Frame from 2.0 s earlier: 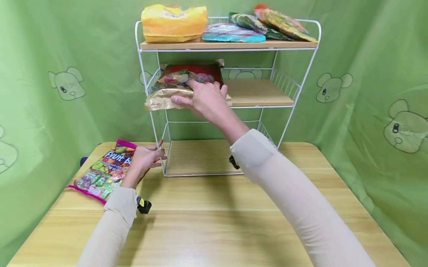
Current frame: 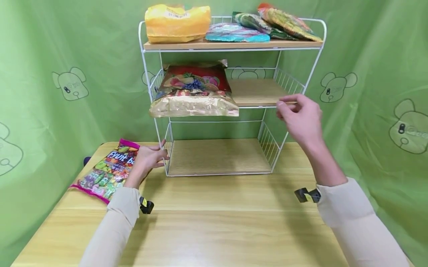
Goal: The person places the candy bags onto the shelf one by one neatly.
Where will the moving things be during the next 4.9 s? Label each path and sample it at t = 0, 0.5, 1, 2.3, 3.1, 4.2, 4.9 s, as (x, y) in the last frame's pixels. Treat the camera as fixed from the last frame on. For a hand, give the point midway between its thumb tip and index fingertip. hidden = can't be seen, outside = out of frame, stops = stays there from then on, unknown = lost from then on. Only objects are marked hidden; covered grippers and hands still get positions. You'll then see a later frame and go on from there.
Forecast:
magenta-edged fruit candy bag: (114, 172) (114, 172) (114, 172) (114, 172) (114, 172) (117, 173) (125, 175)
left hand: (178, 150) (178, 150) (178, 150) (178, 150) (164, 147) (123, 165) (132, 169)
right hand: (288, 102) (297, 128) (285, 141) stops

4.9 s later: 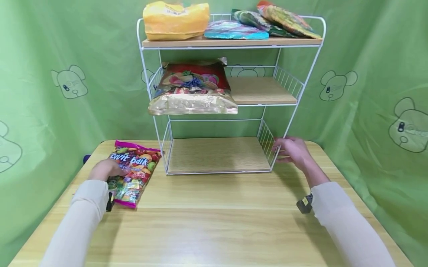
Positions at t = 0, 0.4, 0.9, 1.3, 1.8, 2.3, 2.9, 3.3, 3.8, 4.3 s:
magenta-edged fruit candy bag: (124, 174) (131, 176) (132, 175) (132, 175) (133, 174) (133, 174) (133, 171) (134, 167) stops
left hand: (132, 168) (138, 169) (130, 166) (130, 169) (127, 163) (128, 162) (133, 162) (140, 155) (145, 148) (149, 145)

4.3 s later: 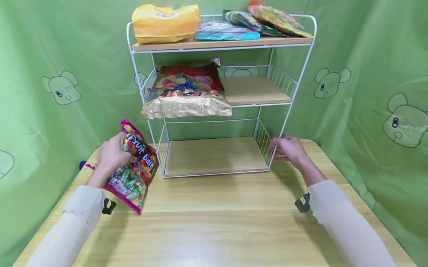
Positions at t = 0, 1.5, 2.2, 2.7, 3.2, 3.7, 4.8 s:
magenta-edged fruit candy bag: (128, 169) (128, 188) (143, 184) (170, 170) (190, 158) (195, 158) (194, 161)
left hand: (145, 148) (156, 166) (170, 162) (192, 153) (202, 139) (202, 140) (190, 145)

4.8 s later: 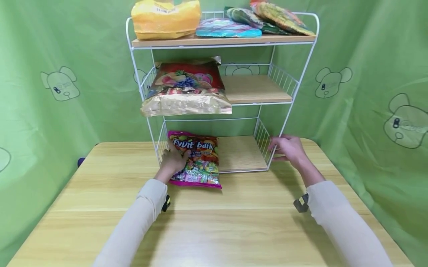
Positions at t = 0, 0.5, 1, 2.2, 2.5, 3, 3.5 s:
left hand: (189, 143) (216, 155) (218, 160) (216, 152) unknown

